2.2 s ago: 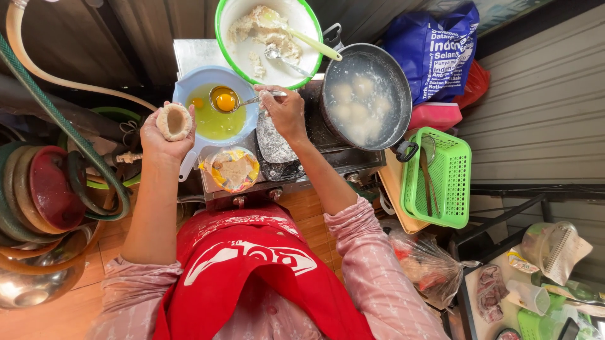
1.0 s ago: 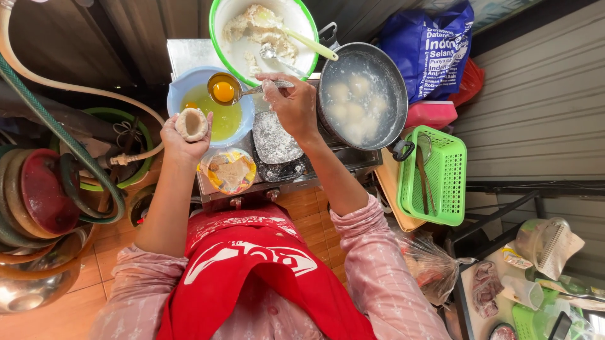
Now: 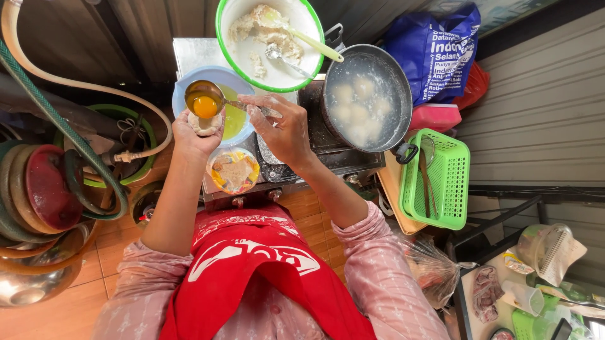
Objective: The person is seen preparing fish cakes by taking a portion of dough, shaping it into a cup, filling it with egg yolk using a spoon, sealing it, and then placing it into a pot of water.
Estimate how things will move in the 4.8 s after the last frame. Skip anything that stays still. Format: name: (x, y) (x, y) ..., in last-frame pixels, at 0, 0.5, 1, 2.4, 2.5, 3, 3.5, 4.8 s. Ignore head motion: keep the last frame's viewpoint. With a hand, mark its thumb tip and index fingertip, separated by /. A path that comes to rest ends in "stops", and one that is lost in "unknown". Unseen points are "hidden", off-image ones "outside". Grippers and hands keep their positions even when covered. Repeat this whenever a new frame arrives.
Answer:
white dough piece (fish cake): (205, 125) (202, 124) (198, 119) (185, 124) (189, 124) (222, 130) (248, 134) (285, 137)
small metal ladle: (216, 100) (212, 102) (210, 96) (227, 112) (226, 114) (217, 109) (230, 117) (230, 117)
left hand: (191, 107)/(205, 102) (188, 105)/(203, 101) (183, 107)/(196, 104) (171, 114)/(185, 111) (175, 114)/(189, 112) (211, 117)/(224, 115) (239, 120)/(250, 118) (282, 118)/(284, 123)
right hand: (249, 108)/(240, 99) (247, 124)/(234, 116) (253, 155)/(231, 150) (245, 120)/(243, 112) (246, 121)/(243, 112) (252, 127)/(252, 120) (272, 127)/(270, 92) (291, 139)/(285, 127)

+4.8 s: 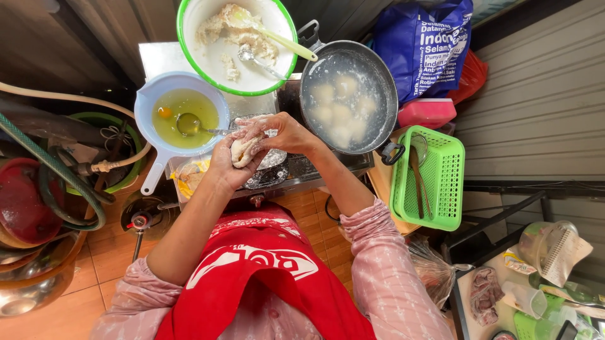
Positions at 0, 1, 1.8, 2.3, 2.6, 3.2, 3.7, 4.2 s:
left hand: (242, 130)/(243, 136) (241, 131)/(245, 138) (238, 128)/(234, 141) (238, 124)/(235, 139) (239, 127)/(241, 136) (244, 129)/(255, 133) stops
right hand: (250, 152)/(244, 140) (247, 161)/(235, 144) (235, 165)/(227, 152) (232, 162)/(230, 158) (242, 155)/(239, 148) (255, 149)/(247, 133) (269, 142)/(264, 130) (247, 167)/(243, 156)

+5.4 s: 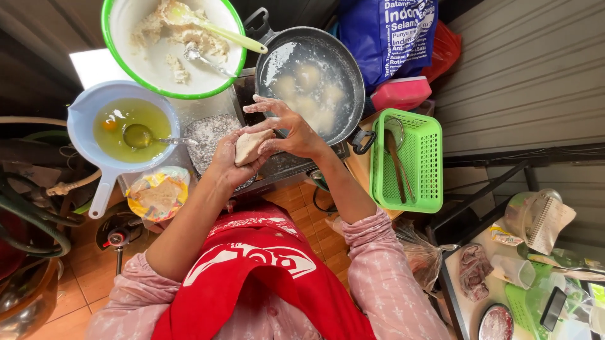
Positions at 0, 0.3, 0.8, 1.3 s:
white dough piece (fish cake): (252, 146) (264, 139) (274, 132) (271, 113)
left hand: (250, 126)/(261, 128) (262, 122)/(272, 124) (269, 115)/(279, 118) (263, 100)/(272, 93)
right hand: (257, 152)/(247, 133) (274, 142)/(264, 121) (289, 126)/(282, 113) (290, 100)/(294, 91)

